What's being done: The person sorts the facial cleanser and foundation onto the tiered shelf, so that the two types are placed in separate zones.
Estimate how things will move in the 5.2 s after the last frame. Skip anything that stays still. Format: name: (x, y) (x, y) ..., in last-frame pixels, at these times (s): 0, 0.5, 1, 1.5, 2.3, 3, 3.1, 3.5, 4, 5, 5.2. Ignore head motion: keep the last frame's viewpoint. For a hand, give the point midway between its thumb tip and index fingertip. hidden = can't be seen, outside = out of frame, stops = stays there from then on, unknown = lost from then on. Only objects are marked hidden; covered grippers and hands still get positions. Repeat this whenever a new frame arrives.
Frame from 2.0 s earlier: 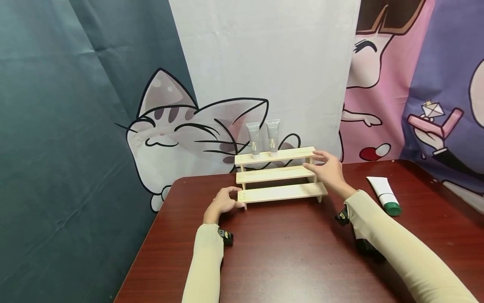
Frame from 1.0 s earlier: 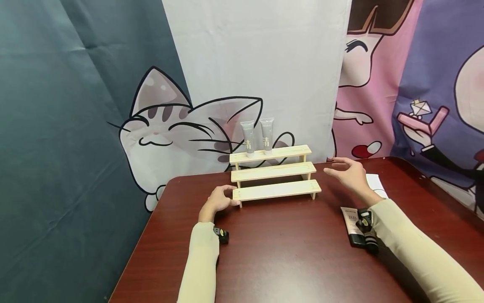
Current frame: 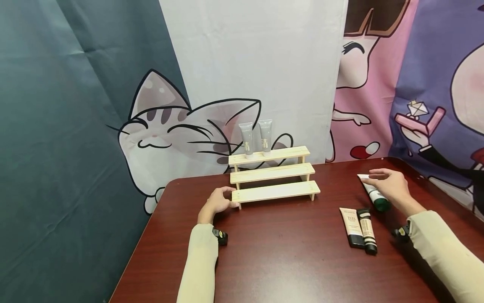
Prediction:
white cleanser tube with green cap: (374, 193) (374, 192) (372, 192) (373, 192) (360, 183) (347, 175) (345, 173) (339, 167) (331, 160) (310, 149) (307, 147)
right hand: (367, 176) (377, 183) (374, 188) (374, 188) (362, 179) (349, 172) (347, 170) (341, 166) (334, 159) (314, 147) (311, 146)

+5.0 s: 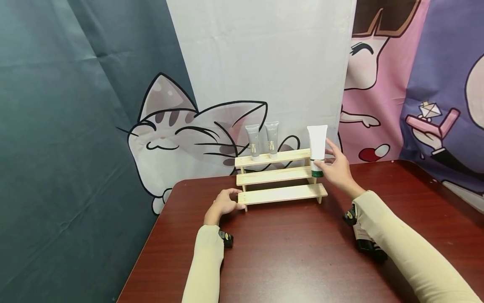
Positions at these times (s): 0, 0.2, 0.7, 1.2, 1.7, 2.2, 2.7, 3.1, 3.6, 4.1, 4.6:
white cleanser tube with green cap: (317, 151) (314, 149) (307, 144) (301, 140) (299, 135) (293, 135) stops
right hand: (321, 149) (318, 148) (311, 143) (306, 138) (303, 135) (297, 133) (297, 134) (299, 143) (313, 161) (333, 184) (354, 212)

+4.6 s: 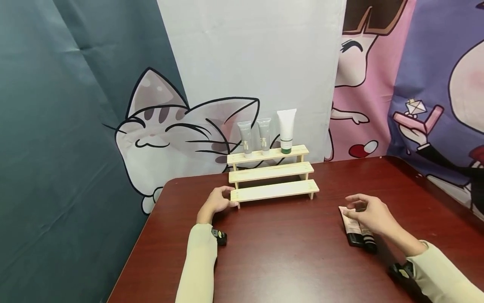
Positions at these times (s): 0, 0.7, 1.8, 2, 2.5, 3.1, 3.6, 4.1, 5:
beige BB cream tube with black cap: (351, 226) (350, 226) (344, 211) (340, 210) (332, 197) (319, 186) (304, 178) (292, 174) (278, 165)
right hand: (345, 207) (349, 220) (342, 209) (338, 206) (331, 192) (317, 182) (303, 175) (291, 170) (279, 159)

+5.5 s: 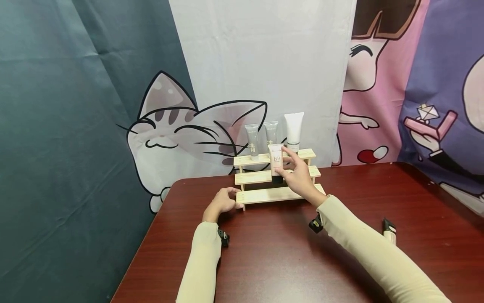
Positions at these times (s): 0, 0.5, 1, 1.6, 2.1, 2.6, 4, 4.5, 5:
beige BB cream tube with black cap: (277, 163) (268, 162) (260, 163) (256, 162) stops
right hand: (279, 158) (271, 155) (263, 157) (258, 157) (257, 159) (257, 160) (264, 163) (271, 169) (279, 175)

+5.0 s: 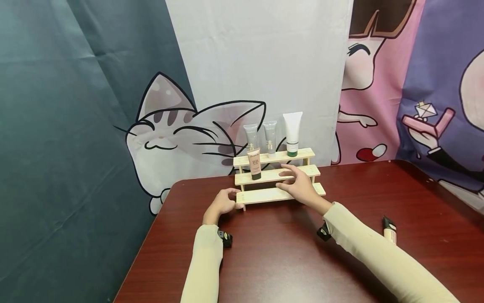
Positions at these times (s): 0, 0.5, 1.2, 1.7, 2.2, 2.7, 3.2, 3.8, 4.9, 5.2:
black and beige striped foundation tube: (389, 235) (389, 235) (389, 235) (389, 235) (389, 235) (389, 235) (389, 235) (384, 240) (376, 239) (372, 235)
right hand: (278, 175) (290, 177) (309, 184) (325, 191) (348, 198) (373, 211) (391, 224) (388, 224) (373, 227) (368, 223)

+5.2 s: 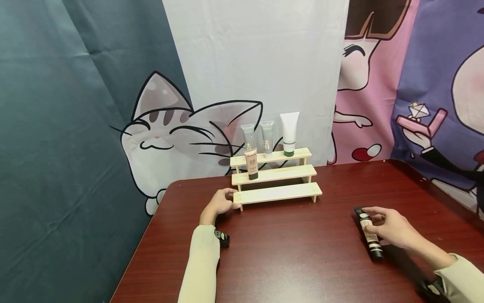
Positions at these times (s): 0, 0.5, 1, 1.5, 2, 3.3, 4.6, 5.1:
black and beige striped foundation tube: (369, 233) (358, 222) (350, 214) (343, 204) (332, 198) (303, 178) (284, 158) (282, 158)
right hand: (364, 221) (353, 213) (347, 203) (343, 194) (332, 188) (304, 171) (284, 152) (284, 152)

